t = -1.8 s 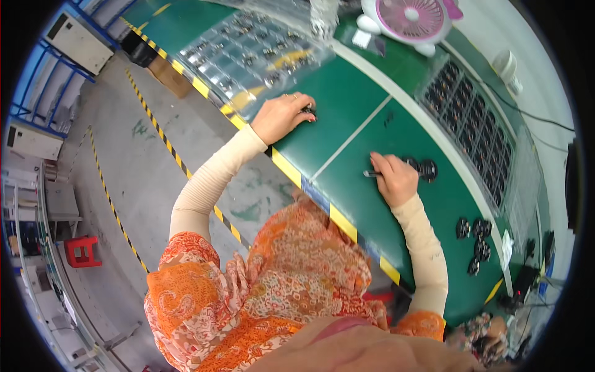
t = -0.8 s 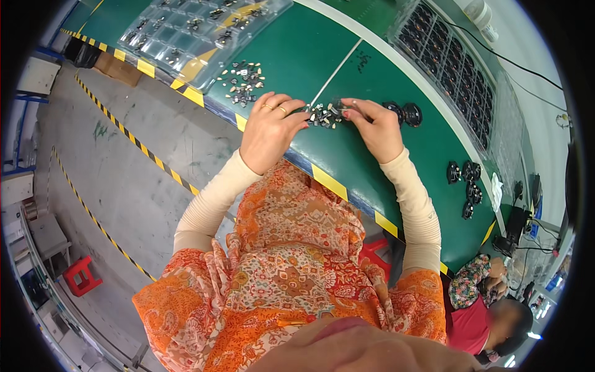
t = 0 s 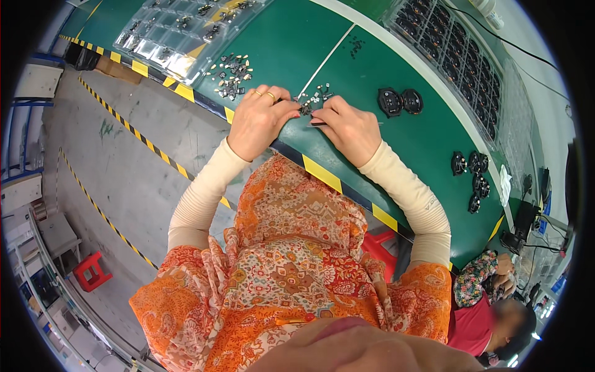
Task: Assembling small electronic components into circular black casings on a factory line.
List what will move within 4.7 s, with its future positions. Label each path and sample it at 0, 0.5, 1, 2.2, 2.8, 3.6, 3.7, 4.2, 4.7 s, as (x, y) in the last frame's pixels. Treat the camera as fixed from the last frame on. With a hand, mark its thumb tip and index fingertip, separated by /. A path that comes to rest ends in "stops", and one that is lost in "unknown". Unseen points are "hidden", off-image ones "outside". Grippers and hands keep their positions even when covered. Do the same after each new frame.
metal tweezers: (318, 124) (325, 87) (330, 95) (410, 121) (392, 85) (383, 127) (368, 128) (359, 135) (361, 136)
small black flex circuit with gold tabs: (323, 92) (279, 91) (286, 101) stops
small black flex circuit with gold tabs: hidden hidden hidden (352, 113) (350, 126) stops
left hand: (296, 113)/(295, 105) (269, 82)/(275, 81) (281, 97)/(281, 86) (341, 141)/(346, 121) (341, 151)/(346, 135) stops
right hand: (318, 125)/(316, 114) (311, 94)/(308, 89) (316, 110)/(308, 99) (430, 96)/(394, 98) (385, 85)/(382, 71) (385, 130)/(377, 119) (384, 149)/(376, 138) (373, 163)/(366, 151) (377, 159)/(371, 148)

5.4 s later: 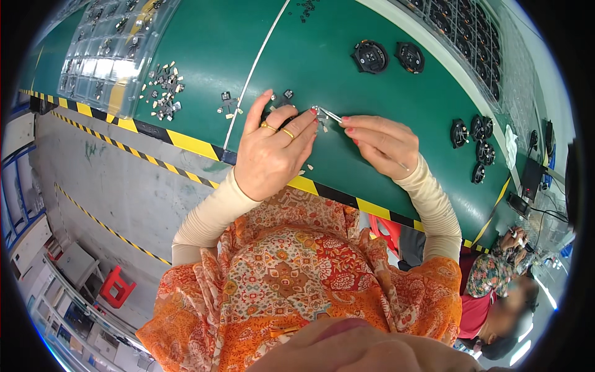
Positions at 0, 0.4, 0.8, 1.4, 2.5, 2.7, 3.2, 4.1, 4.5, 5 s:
metal tweezers: (335, 117) (361, 71) (350, 50) (299, 93) (348, 46) (350, 48) (355, 73) (306, 122) (305, 124) (353, 83)
small black flex circuit with gold tabs: (286, 98) (287, 94) (277, 90) stops
left hand: (306, 137)/(312, 125) (283, 125)/(288, 104) (282, 122)/(284, 102) (280, 117)/(281, 99) (274, 123)/(281, 95) (275, 120)/(280, 95) (285, 144)/(290, 128) (287, 143)/(288, 127) (284, 143)/(287, 130) (281, 146)/(289, 130)
right hand: (362, 139)/(349, 133) (355, 70)/(345, 57) (341, 46)/(332, 33) (327, 123)/(310, 111) (338, 46)/(333, 31) (341, 46)/(332, 31) (348, 70)/(339, 56) (335, 149)/(319, 139) (337, 144)/(322, 135) (348, 88)/(336, 76)

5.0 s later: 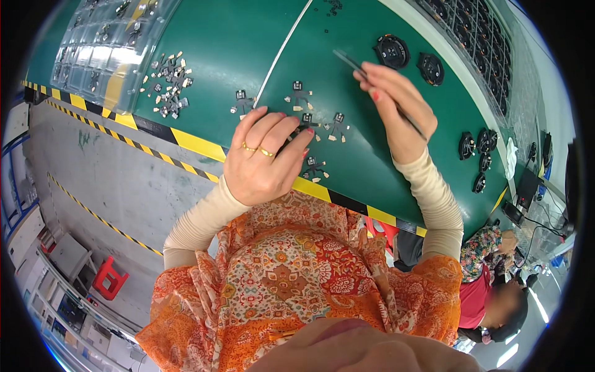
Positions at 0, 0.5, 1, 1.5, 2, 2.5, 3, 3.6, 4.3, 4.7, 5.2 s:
metal tweezers: (377, 91) (371, 66) (332, 162) (328, 164) (330, 163) (362, 140) (354, 144) (328, 128) (346, 147) (346, 147) (352, 148)
left hand: (295, 150)/(305, 134) (299, 145)/(304, 135) (302, 175)/(311, 163) (298, 177)/(307, 168) (296, 175)/(307, 168) (299, 168)/(308, 156) (295, 138)/(301, 125) (294, 141)/(302, 128) (294, 140)/(301, 129) stops
right hand: (370, 96)/(359, 82) (364, 62)/(355, 44) (356, 189)/(345, 182) (350, 189)/(340, 179) (356, 186)/(345, 180) (357, 140)/(347, 130) (351, 146)/(337, 137) (349, 151)/(337, 140) (351, 148)/(339, 140) stops

